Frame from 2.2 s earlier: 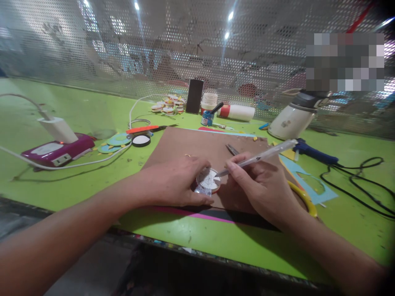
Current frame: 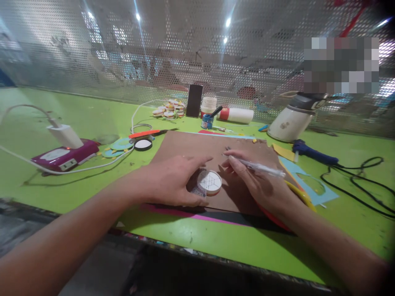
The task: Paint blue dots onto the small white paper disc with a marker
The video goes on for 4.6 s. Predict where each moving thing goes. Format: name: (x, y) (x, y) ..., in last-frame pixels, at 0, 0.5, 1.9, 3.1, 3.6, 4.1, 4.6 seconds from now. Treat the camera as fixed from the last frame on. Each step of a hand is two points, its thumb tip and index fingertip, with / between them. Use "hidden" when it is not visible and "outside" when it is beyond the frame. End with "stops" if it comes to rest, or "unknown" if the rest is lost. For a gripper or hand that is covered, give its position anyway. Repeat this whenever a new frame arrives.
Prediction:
translucent white pen: (256, 167) (274, 162) (251, 167) (246, 165) stops
left hand: (208, 203)/(211, 159) (209, 204)/(212, 163) (207, 205)/(210, 172) (209, 205)/(209, 175) stops
right hand: (232, 160)/(224, 157) (233, 157)/(228, 165) (220, 171)/(218, 179) (218, 169)/(220, 188) stops

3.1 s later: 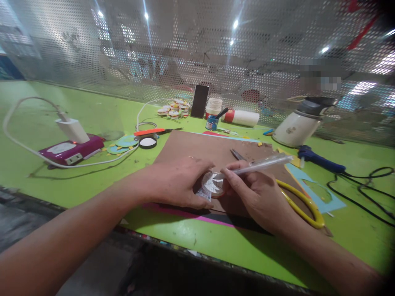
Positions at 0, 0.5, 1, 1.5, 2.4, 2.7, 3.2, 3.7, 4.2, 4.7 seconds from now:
left hand: (214, 207)/(214, 177) (212, 207)/(214, 177) (213, 206)/(213, 178) (212, 205)/(212, 178) (211, 204)/(211, 180) (214, 206)/(211, 180) (216, 206)/(211, 181) (214, 206)/(209, 182) (214, 206)/(211, 181) (211, 202)/(207, 184)

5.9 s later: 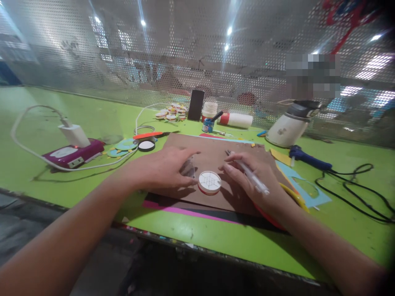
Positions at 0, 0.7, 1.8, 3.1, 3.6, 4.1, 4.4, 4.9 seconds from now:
translucent white pen: (249, 173) (233, 182) (234, 184) (263, 155) (260, 157) (261, 156) (257, 163) (236, 183)
clear plastic ruler: (188, 169) (187, 170) (187, 171) (199, 176) (200, 177) (201, 179) (201, 179) (196, 170)
left hand: (195, 181)/(199, 152) (191, 184)/(199, 155) (192, 185)/(198, 155) (211, 194)/(214, 155) (208, 194)/(212, 157) (211, 198)/(213, 160) (212, 198)/(214, 160) (206, 184)/(209, 148)
right hand: (224, 167)/(225, 165) (210, 192)/(210, 176) (215, 195)/(214, 175) (242, 147)/(235, 164) (237, 151)/(237, 170) (239, 149)/(234, 164) (233, 159)/(230, 162) (213, 194)/(213, 172)

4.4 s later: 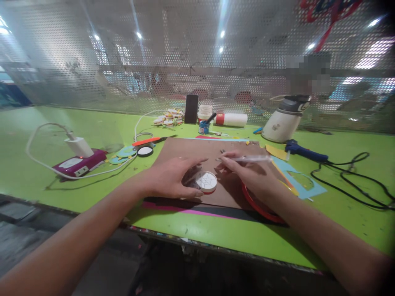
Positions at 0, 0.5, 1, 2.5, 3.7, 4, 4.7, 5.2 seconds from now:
translucent white pen: (245, 160) (228, 180) (229, 177) (244, 157) (238, 163) stops
clear plastic ruler: (195, 178) (190, 170) (195, 173) (200, 181) stops
left hand: (205, 195)/(207, 159) (199, 183)/(202, 149) (204, 190)/(207, 154) (206, 196)/(216, 158) (206, 196)/(210, 167) (206, 195)/(210, 169) (206, 195)/(206, 176) (205, 194)/(208, 173)
right hand: (222, 157)/(221, 160) (207, 192)/(207, 171) (211, 191)/(206, 168) (223, 154)/(218, 160) (220, 163)/(221, 178) (219, 162)/(219, 177) (220, 159)/(225, 177) (218, 159)/(224, 180)

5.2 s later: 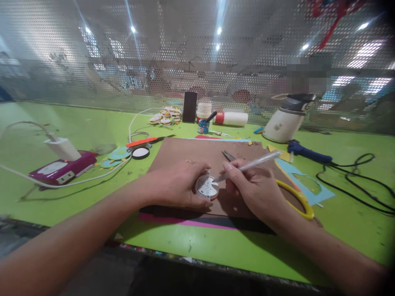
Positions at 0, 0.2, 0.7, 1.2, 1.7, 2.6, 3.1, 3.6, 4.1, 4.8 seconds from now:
translucent white pen: (248, 166) (246, 168) (244, 169) (243, 169) (242, 170) (241, 172) stops
left hand: (210, 203)/(211, 178) (210, 204)/(211, 175) (209, 203)/(210, 177) (210, 204)/(209, 178) (210, 203)/(209, 179) (209, 202)/(206, 184) stops
right hand: (224, 164)/(230, 188) (223, 165)/(230, 190) (220, 168)/(228, 191) (220, 169)/(224, 186) (218, 170)/(222, 186) (216, 172)/(222, 189) (216, 172)/(223, 190) (216, 172)/(227, 194) (219, 172)/(230, 198) (219, 172)/(230, 201)

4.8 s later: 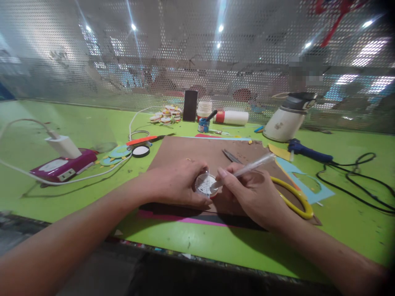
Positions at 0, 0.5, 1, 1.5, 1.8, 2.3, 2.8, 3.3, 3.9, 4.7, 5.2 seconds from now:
translucent white pen: (243, 171) (257, 165) (232, 182) (232, 185) (232, 184) (249, 168) (237, 179) (229, 181) (227, 186) (226, 185) (231, 178)
clear plastic ruler: (204, 186) (197, 177) (189, 170) (195, 181) (198, 184) (198, 186) stops
left hand: (209, 202)/(204, 183) (208, 192)/(208, 156) (197, 186)/(201, 146) (205, 201)/(211, 160) (209, 205)/(213, 163) (209, 205)/(210, 161) (210, 205)/(215, 162) (212, 205)/(214, 162) (210, 205)/(211, 158) (210, 205)/(212, 160) (209, 205)/(210, 164)
right hand: (218, 170)/(229, 199) (229, 159)/(224, 162) (210, 197)/(209, 168) (209, 193)/(210, 177) (212, 195)/(208, 175) (229, 163)/(223, 160) (219, 178)/(214, 168) (213, 194)/(207, 167) (212, 195)/(206, 173) (213, 194)/(207, 174) (216, 180)/(211, 163)

